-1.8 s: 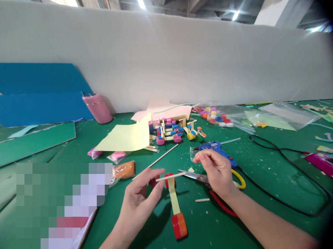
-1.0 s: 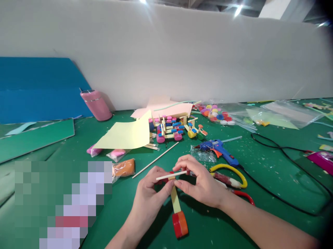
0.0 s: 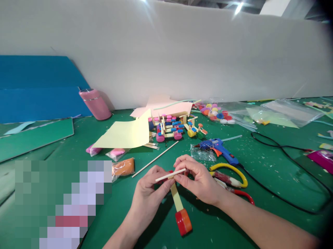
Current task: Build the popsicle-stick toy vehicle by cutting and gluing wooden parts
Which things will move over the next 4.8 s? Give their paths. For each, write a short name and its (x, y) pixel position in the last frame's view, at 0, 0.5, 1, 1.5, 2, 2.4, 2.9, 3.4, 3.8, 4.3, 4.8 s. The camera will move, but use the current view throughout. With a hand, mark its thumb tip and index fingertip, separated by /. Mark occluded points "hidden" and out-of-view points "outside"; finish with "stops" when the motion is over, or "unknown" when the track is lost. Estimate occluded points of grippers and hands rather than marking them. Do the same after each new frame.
left hand: (173, 180)/(175, 184) (174, 180)/(176, 185) (174, 179)/(176, 185) (174, 180)/(176, 185) (174, 181)/(176, 185) (174, 182)/(174, 176) (165, 184)/(161, 162) (158, 180)/(164, 173) (163, 183)/(171, 175) (164, 185)/(173, 177) (164, 185)/(172, 178)
right hand: (176, 176)/(174, 177) (177, 176)/(175, 178) (177, 176)/(175, 178) (177, 174)/(177, 178) (180, 178)/(176, 168) (180, 178)/(176, 168) (196, 160)/(188, 155) (193, 162)/(189, 154) (183, 177)/(174, 173) (183, 176)/(171, 173) (182, 175)/(171, 173)

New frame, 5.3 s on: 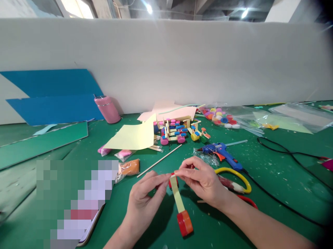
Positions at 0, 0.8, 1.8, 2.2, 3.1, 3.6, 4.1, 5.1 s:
left hand: (166, 185)/(174, 177) (166, 184)/(173, 178) (166, 184)/(167, 169) (166, 183)/(173, 178) (166, 183)/(173, 180) (166, 183)/(173, 179) (166, 185)/(167, 170) (152, 170)/(154, 168)
right hand: (184, 177)/(172, 174) (184, 177)/(173, 174) (183, 179)/(174, 168) (182, 180)/(171, 177) (182, 180)/(171, 178) (182, 179)/(170, 178) (190, 175)/(184, 165) (228, 165)/(225, 159)

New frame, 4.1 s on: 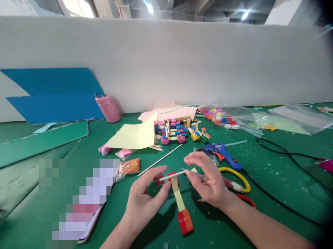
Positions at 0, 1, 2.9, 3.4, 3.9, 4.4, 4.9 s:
blue hot glue gun: (222, 151) (222, 151) (222, 151) (222, 151) (222, 151) (221, 149) (225, 142)
left hand: (167, 183)/(167, 169) (153, 168)/(155, 167) (107, 200)/(103, 190) (122, 194)/(120, 176) (178, 183)/(163, 161) (178, 186)/(165, 162) (177, 185)/(164, 162)
right hand: (191, 174)/(185, 164) (228, 165)/(225, 159) (268, 182)/(265, 191) (312, 186)/(300, 194) (297, 180)/(297, 185) (231, 159)/(230, 156) (237, 151)/(235, 146)

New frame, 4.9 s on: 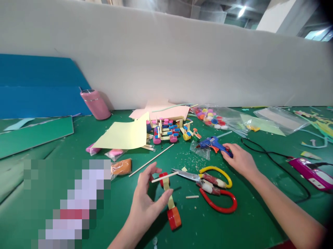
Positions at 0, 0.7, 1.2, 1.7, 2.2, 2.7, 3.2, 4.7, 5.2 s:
scissors with red and yellow handles: (206, 182) (206, 182) (209, 168) stops
short wooden stick piece: (192, 197) (192, 197) (192, 197) (191, 187) (190, 176) hidden hidden (193, 175) (193, 175)
left hand: (167, 186)/(156, 164) (169, 187)/(162, 169) (169, 188)/(164, 173) (169, 187)/(168, 177) (168, 184)/(169, 178) (167, 183)/(172, 179) (168, 183)/(174, 182) (159, 185)/(165, 177) (160, 186)/(167, 179)
right hand: (224, 152)/(223, 147) (220, 194)/(211, 179) (220, 176)/(215, 166) (195, 193)/(196, 197) (188, 167)/(185, 165) (169, 179)/(161, 177) (169, 180)/(161, 178) (180, 172)/(177, 167) (173, 175)/(167, 176)

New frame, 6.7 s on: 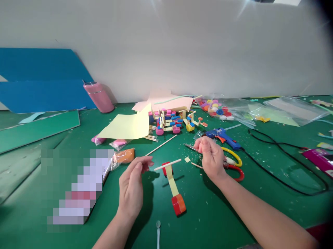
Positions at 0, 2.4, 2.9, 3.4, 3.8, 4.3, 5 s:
left hand: (140, 164)/(150, 159) (145, 162)/(146, 159) (144, 160)/(143, 157) (139, 160)/(138, 156) (138, 153)/(138, 156) (140, 130)/(135, 135) (136, 130)/(138, 128)

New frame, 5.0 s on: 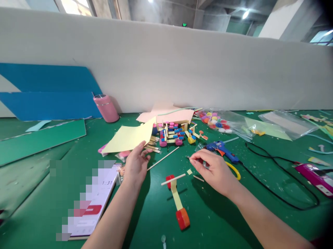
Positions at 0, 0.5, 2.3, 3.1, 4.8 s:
scissors with red and yellow handles: (226, 168) (226, 168) (226, 168) (215, 170) (180, 163)
pale yellow paper sheet: (131, 138) (119, 140) (162, 123) (137, 141) (152, 190)
left hand: (145, 145)/(146, 142) (164, 176)/(162, 154) (124, 208)/(139, 190) (152, 157)/(150, 150) (147, 212)/(149, 180)
right hand: (194, 161)/(190, 163) (164, 146)/(160, 148) (195, 160)/(189, 166) (234, 182)/(223, 168) (164, 184)/(166, 171)

